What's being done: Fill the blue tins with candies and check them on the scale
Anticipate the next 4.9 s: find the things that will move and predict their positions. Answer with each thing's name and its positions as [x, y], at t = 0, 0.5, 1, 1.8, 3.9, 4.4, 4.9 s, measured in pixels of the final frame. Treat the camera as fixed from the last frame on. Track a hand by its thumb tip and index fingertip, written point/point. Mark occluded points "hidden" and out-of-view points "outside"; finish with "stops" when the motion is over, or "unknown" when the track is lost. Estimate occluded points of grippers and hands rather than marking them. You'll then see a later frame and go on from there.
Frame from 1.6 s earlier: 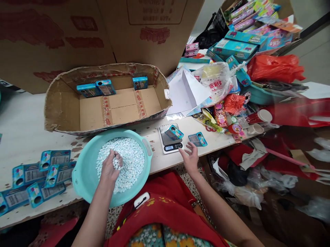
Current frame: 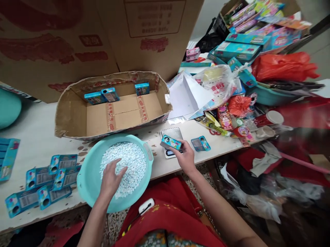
blue candy tin: [171, 143] [176, 137] [176, 137] [176, 137] [9, 155] [49, 151] [49, 151]
blue candy tin: [201, 144] [201, 144] [201, 144] [201, 144] [201, 144] [183, 138] [175, 137]
left hand: [128, 166]/[123, 160] [133, 162]/[131, 159] [141, 147]/[141, 144] [174, 139]/[176, 130] [11, 163]/outside [87, 153]/[86, 152] [138, 171]/[137, 172]
right hand: [170, 148]/[175, 141] [190, 151]/[193, 146] [196, 159]/[199, 157] [193, 156]/[199, 156] [189, 148]/[214, 142] [182, 141]/[187, 136] [191, 142]/[194, 138]

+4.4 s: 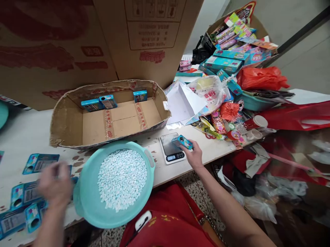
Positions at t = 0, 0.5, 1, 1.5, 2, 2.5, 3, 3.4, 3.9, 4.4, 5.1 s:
blue candy tin: [183, 143] [175, 142] [169, 144] [133, 170] [131, 174] [175, 141] stops
blue candy tin: [140, 96] [140, 96] [140, 96] [140, 96] [140, 96] [140, 96] [141, 98] [143, 152] [130, 185] [138, 168] [130, 176]
left hand: [86, 163]/[85, 161] [140, 179]/[138, 180] [118, 165]/[118, 170] [105, 159]/[111, 165] [109, 167]/[109, 170] [137, 102]/[135, 95] [141, 102]/[139, 97] [135, 147]/[135, 146] [126, 172]/[126, 173] [136, 182]/[126, 180] [106, 173]/[106, 175]
right hand: [183, 146]/[187, 141] [191, 147]/[194, 143] [165, 151]/[170, 143] [129, 179]/[130, 167] [127, 181]/[130, 168] [177, 141]/[179, 137] [189, 139]/[192, 131] [156, 154]/[163, 136] [130, 200]/[123, 178] [133, 177]/[138, 164] [125, 184]/[126, 174]

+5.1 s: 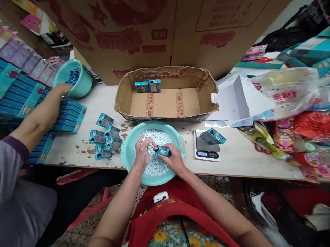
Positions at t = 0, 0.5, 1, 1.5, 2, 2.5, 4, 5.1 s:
blue candy tin: [162, 151] [162, 153] [164, 152] [163, 153] [172, 145] [167, 147] [161, 152] [189, 157]
left hand: [151, 139]/[149, 140] [148, 133]/[148, 138] stops
right hand: [160, 154]/[162, 147] [157, 156]/[159, 147] [159, 155]/[162, 147] [161, 159]/[163, 149] [171, 149]/[175, 141] [165, 149]/[168, 142] [159, 155]/[160, 148] [187, 164]/[191, 154]

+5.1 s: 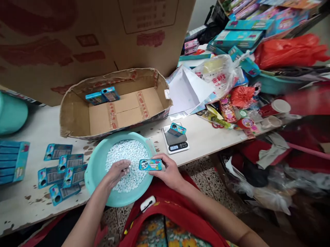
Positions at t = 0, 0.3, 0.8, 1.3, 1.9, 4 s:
blue candy tin: [151, 165] [179, 157] [198, 151] [199, 149] [202, 151] [178, 136]
left hand: [131, 162]/[129, 164] [147, 145]/[144, 149] [173, 127]/[176, 128] [176, 124]/[179, 123] [177, 127]/[175, 126] [103, 97]/[104, 98]
right hand: [149, 172]/[153, 160] [179, 161]/[182, 153] [199, 150]/[202, 146] [201, 148]/[204, 144] [204, 150]/[207, 146] [192, 139]/[198, 133]

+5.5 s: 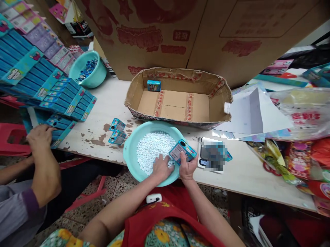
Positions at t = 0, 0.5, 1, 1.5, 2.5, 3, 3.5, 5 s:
blue candy tin: [183, 152] [177, 152] [157, 165] [162, 172] [170, 171] [175, 159] [173, 155] [167, 158]
left hand: [173, 166]/[169, 159] [158, 151]/[156, 153] [146, 136]/[150, 141] [149, 138]/[152, 144] [161, 144]/[163, 148] [167, 165]/[157, 160] [160, 159]/[159, 156] [150, 132]/[153, 141]
right hand: [182, 153]/[188, 150] [178, 151]/[181, 148] [157, 163]/[162, 155] [159, 165]/[162, 155] [163, 162]/[165, 155] [173, 160]/[176, 152] [172, 157]/[175, 149] [160, 158]/[163, 150]

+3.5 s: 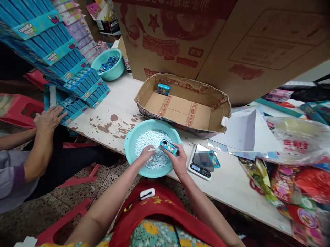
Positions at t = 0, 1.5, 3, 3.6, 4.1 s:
blue candy tin: [169, 148] [162, 147] [217, 188] [235, 202] [232, 198]
left hand: [156, 153]/[156, 151] [155, 124]/[155, 133] [180, 146]/[178, 144] [217, 153]/[219, 154] [218, 154]/[220, 155]
right hand: [168, 151]/[172, 146] [157, 149]/[162, 143] [216, 193]/[219, 187] [235, 204]/[237, 201] [232, 199]/[235, 196]

